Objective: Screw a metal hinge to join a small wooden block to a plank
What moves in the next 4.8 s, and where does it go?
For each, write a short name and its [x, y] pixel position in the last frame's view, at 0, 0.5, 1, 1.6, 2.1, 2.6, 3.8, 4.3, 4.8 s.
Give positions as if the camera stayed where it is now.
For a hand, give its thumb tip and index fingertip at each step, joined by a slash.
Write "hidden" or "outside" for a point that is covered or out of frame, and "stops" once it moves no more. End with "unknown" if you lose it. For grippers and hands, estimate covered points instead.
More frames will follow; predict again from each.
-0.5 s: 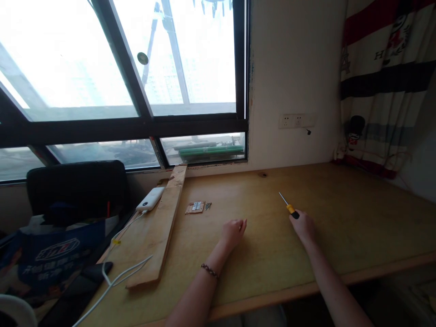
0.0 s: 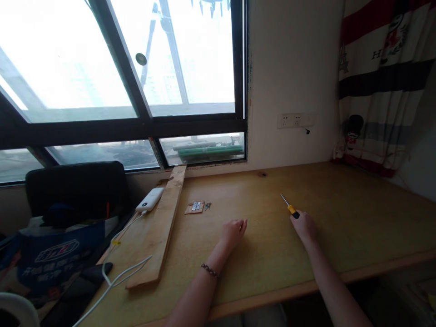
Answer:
long wooden plank: [163, 221] [163, 221] [163, 221] [163, 221] [159, 222] [177, 215] [240, 207] stops
left hand: [246, 221]/[243, 230] [246, 221]/[243, 230] [245, 221]/[241, 230] [180, 214]/[178, 216] [152, 227]/[152, 236] [170, 227]/[175, 233] [235, 218]/[235, 220] [237, 218]/[237, 220] [214, 211]/[214, 213]
right hand: [293, 215]/[294, 215] [293, 219]/[295, 214] [291, 216]/[296, 215] [257, 220]/[254, 219] [164, 246]/[167, 240] [194, 224]/[193, 228] [247, 214]/[246, 207] [250, 214]/[249, 208] [254, 211]/[256, 207]

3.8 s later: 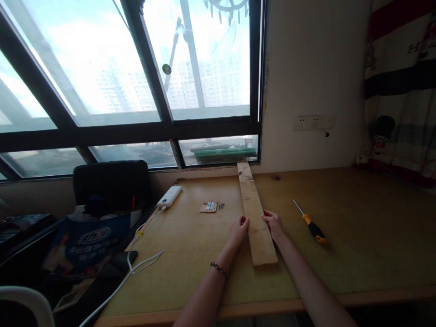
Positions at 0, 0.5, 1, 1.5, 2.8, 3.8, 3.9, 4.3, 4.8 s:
left hand: [248, 219]/[249, 222] [251, 220]/[250, 222] [228, 211]/[228, 213] [215, 212]/[206, 204] [221, 207]/[220, 207] [226, 213]/[225, 209] [226, 214]/[224, 212] [223, 209]/[219, 209] [222, 209]/[219, 209]
right hand: [261, 216]/[260, 210] [264, 217]/[262, 211] [268, 214]/[269, 210] [266, 212]/[267, 210] [272, 208]/[272, 206] [284, 208]/[284, 210] [285, 211]/[286, 212] stops

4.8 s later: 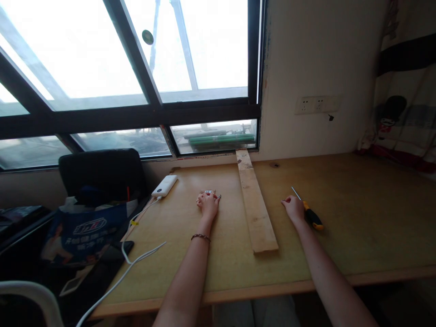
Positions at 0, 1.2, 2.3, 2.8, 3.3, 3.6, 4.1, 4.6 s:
small wooden block: [204, 197] [204, 197] [204, 197] [204, 197] [204, 197] [204, 197] [207, 196] [249, 199]
metal hinge: [208, 193] [208, 193] [208, 193] [208, 193] [208, 193] [209, 193] [210, 194] [252, 196]
bunch of small screws: [219, 197] [259, 208] [285, 203] [284, 200] [285, 199] [287, 202] stops
left hand: [218, 198]/[216, 198] [260, 208]/[261, 209] [258, 209]/[257, 204] [250, 204]/[249, 201] [245, 203]/[245, 201] [220, 197]/[214, 192] [214, 197]/[207, 195] [253, 206]/[248, 197]
right hand: [283, 201]/[285, 203] [261, 206]/[260, 204] [283, 203]/[285, 197] [283, 202]/[284, 198] [282, 199]/[282, 197] [266, 201]/[266, 202] [266, 201]/[265, 203] [266, 199]/[263, 198]

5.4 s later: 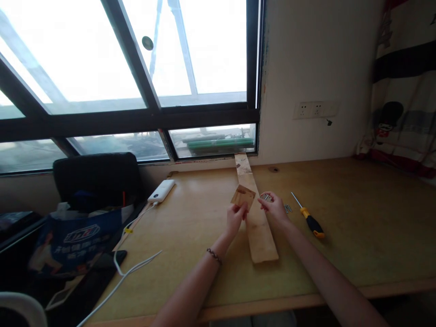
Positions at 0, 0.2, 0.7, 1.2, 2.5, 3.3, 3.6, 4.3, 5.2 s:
small wooden block: [243, 198] [229, 189] stops
metal hinge: [266, 198] [257, 184] [242, 184] [241, 185] [238, 186] stops
left hand: [246, 203]/[246, 211] [233, 190]/[234, 195] [237, 191]/[236, 194] stops
right hand: [259, 198]/[262, 196] [252, 183]/[254, 181] [241, 186]/[242, 183] [239, 188]/[241, 185] [238, 188]/[240, 184] [290, 204]/[289, 204] [291, 205]/[289, 204] [240, 182]/[241, 182] [239, 185]/[238, 185]

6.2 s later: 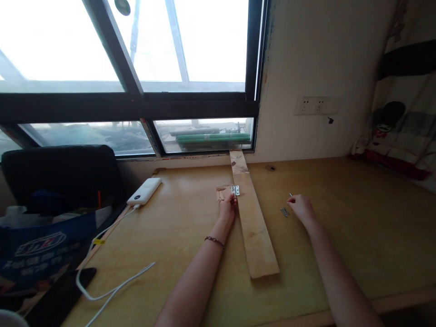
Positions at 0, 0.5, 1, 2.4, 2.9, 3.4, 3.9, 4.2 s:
right hand: [290, 204]/[288, 205] [290, 211]/[288, 210] [245, 189]/[246, 188] [238, 187]/[235, 189] [240, 187]/[236, 188] [238, 188]/[238, 191] [235, 191]/[237, 183] [236, 196]/[237, 177]

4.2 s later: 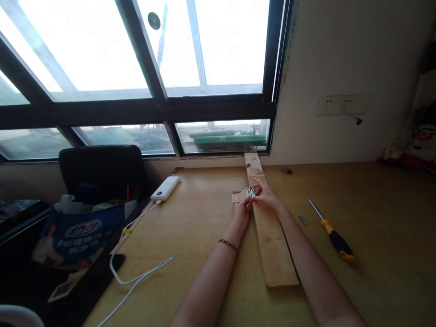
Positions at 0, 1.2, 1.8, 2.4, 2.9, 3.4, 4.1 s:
yellow and black screwdriver: [330, 230] [330, 230] [331, 229] [273, 269] [213, 166] [209, 162] [225, 169]
metal hinge: [251, 193] [253, 200] [259, 207] [259, 207] [252, 194] stops
left hand: [250, 197]/[249, 197] [236, 227]/[235, 224] outside [272, 299]/[290, 273] [226, 170]/[221, 165] [213, 160]/[209, 158] [230, 166]/[226, 165]
right hand: [251, 198]/[252, 178] [252, 200]/[253, 178] [335, 236]/[336, 236] [288, 286]/[263, 272] [253, 201]/[257, 174] [250, 204]/[242, 177] [250, 202]/[249, 182]

